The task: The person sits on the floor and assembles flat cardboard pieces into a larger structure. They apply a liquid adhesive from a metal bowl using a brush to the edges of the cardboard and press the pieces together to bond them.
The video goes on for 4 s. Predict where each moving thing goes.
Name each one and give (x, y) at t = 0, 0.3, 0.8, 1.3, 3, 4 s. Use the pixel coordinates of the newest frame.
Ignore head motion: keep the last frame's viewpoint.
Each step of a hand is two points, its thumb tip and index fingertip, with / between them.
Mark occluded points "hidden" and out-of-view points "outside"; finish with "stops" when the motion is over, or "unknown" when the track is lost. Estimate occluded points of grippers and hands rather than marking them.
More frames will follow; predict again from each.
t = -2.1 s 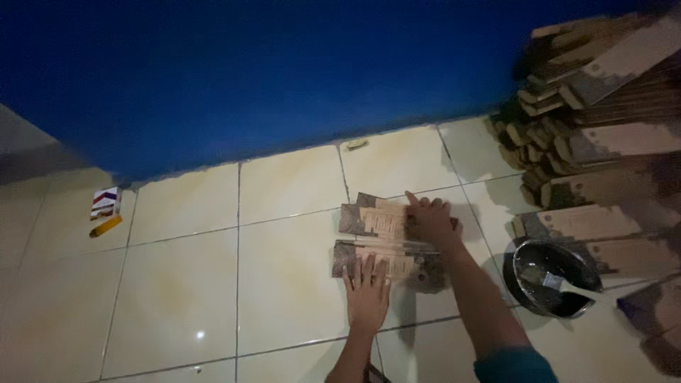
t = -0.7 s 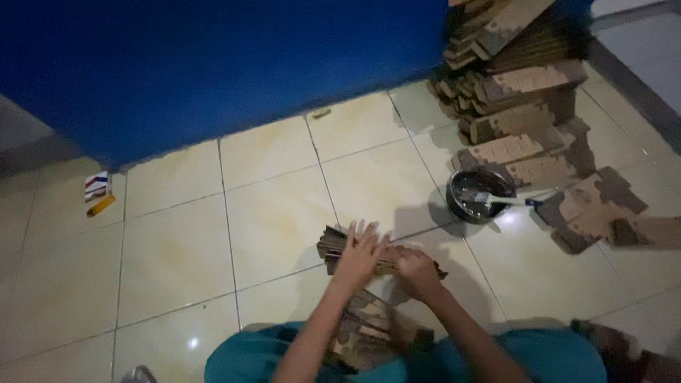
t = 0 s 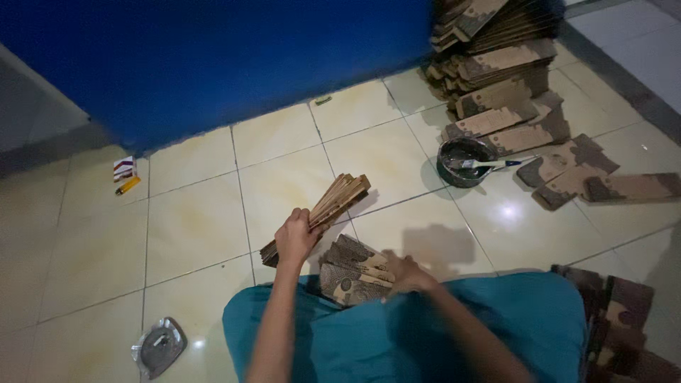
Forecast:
stack of folded printed cardboard sleeves: (317, 219) (316, 219) (314, 214) (335, 202) (350, 204) (384, 254)
bundle of unfolded cardboard blanks: (356, 271) (352, 285) (389, 237) (589, 176) hidden hidden
flat printed cardboard blank: hidden hidden (358, 292) (358, 292) (618, 239) (607, 322)
left hand: (321, 229)/(308, 220) (324, 229)/(307, 222) (322, 222)/(302, 218) (344, 211)/(321, 214) (361, 215)/(341, 211) (383, 253)/(388, 233)
right hand: (384, 305)/(384, 257) (378, 312)/(374, 277) (399, 259)/(399, 226) (568, 201)/(591, 191) (592, 278)/(604, 269) (396, 248)/(395, 226)

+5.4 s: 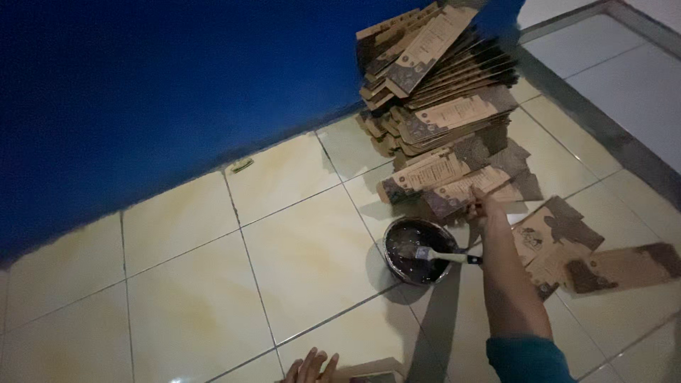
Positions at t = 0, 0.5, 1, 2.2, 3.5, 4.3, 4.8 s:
stack of folded printed cardboard sleeves: (356, 376) outside outside outside outside outside outside
handful of folded printed cardboard sleeves: (479, 188) (503, 191) (537, 234) hidden hidden hidden hidden
left hand: (339, 373)/(335, 352) (330, 368)/(339, 351) outside/(334, 379) outside/(321, 382) outside outside/(338, 366) outside/(335, 357)
right hand: (474, 184)/(472, 192) (499, 193)/(517, 197) (512, 270)/(537, 247) outside/(333, 372) outside outside outside

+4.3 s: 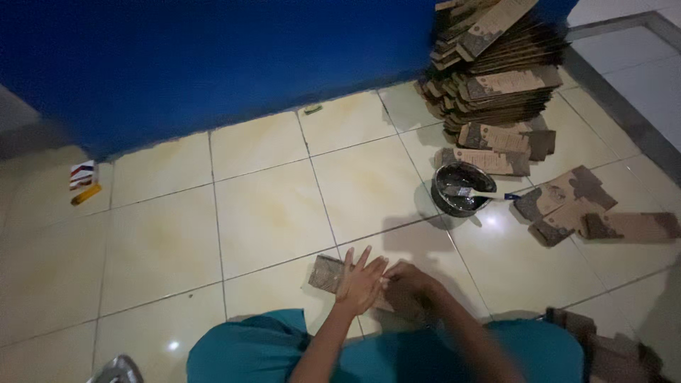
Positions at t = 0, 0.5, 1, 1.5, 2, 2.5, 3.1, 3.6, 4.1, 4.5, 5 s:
left hand: (380, 283)/(386, 259) (381, 277)/(385, 252) (362, 261)/(360, 236) (373, 248)/(371, 237) (375, 251)/(373, 238) (371, 251)/(367, 237) (365, 270)/(365, 246) (368, 290)/(366, 260) (337, 300)/(328, 260) (340, 297)/(331, 257) (333, 286)/(303, 247)
right hand: (385, 287)/(385, 285) (378, 282)/(388, 276) (379, 274)/(387, 275) (382, 270)/(387, 276) (383, 269)/(388, 275) (380, 269)/(386, 271) (381, 272)/(389, 273) (378, 273)/(383, 271) (400, 291)/(399, 269) (411, 292)/(410, 263) (408, 283)/(415, 260)

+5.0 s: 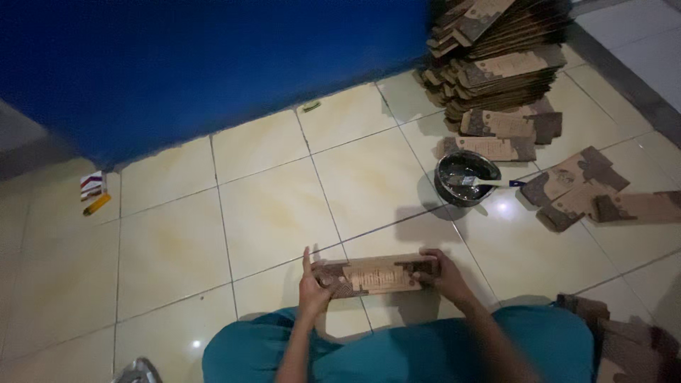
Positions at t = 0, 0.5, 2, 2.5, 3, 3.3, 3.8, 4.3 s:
stack of folded printed cardboard sleeves: (376, 277) (381, 278) (376, 264) (374, 263) (375, 262) (372, 262) stops
left hand: (342, 283)/(311, 246) (371, 303)/(383, 254) (350, 295)/(355, 249) (348, 294)/(353, 248) (346, 295)/(347, 247) stops
right hand: (418, 277)/(423, 254) (434, 255)/(431, 255) (437, 260)/(437, 252) (437, 259)/(430, 250) (438, 257)/(432, 250) (436, 257)/(433, 248) (432, 259)/(428, 251) (431, 260)/(427, 251)

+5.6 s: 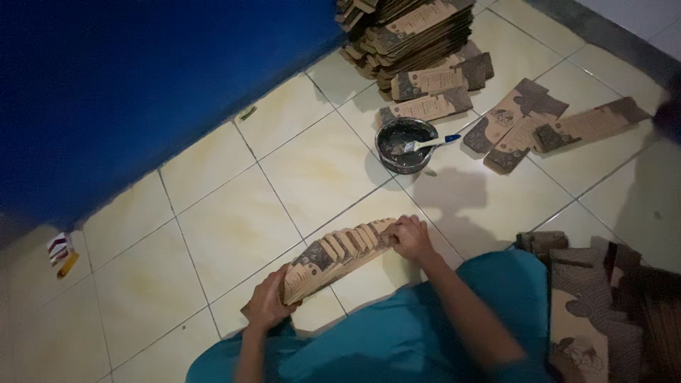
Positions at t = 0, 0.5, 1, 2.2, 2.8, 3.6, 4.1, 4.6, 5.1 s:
stack of folded printed cardboard sleeves: (325, 264) (327, 264) (325, 263) (322, 266) (319, 266) (319, 268) (315, 268) stops
left hand: (298, 305)/(287, 263) (304, 305)/(294, 260) (302, 305)/(291, 261) (298, 308)/(289, 261) (290, 307)/(281, 264) (292, 310)/(283, 265) (287, 310)/(278, 265) (278, 313)/(267, 269) (280, 315)/(273, 268)
right hand: (394, 240)/(388, 235) (389, 243)/(386, 234) (387, 243)/(381, 239) (381, 247)/(375, 240) (381, 247)/(371, 241) (376, 250)/(372, 240) (374, 251)/(368, 242) stops

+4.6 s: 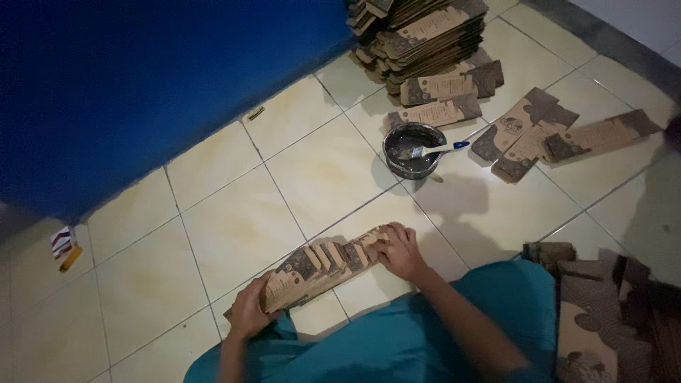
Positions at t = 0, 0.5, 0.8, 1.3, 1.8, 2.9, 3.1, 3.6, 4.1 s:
stack of folded printed cardboard sleeves: (315, 270) (316, 270) (316, 272) (326, 274) (352, 260) (339, 260) (341, 258) (340, 257) (333, 258)
left hand: (281, 315)/(271, 270) (283, 317)/(278, 269) (289, 314)/(282, 269) (315, 304)/(306, 264) (347, 283)/(339, 244) (312, 294)/(302, 253) (314, 293)/(305, 253) (313, 293)/(304, 251) (304, 295)/(291, 257)
right hand: (379, 257)/(373, 246) (377, 259)/(372, 246) (375, 261)/(364, 252) (384, 264)/(364, 255) (408, 251)/(399, 243) (404, 249)/(400, 236) (404, 249)/(401, 236) (404, 246)/(396, 238) (402, 247)/(397, 240)

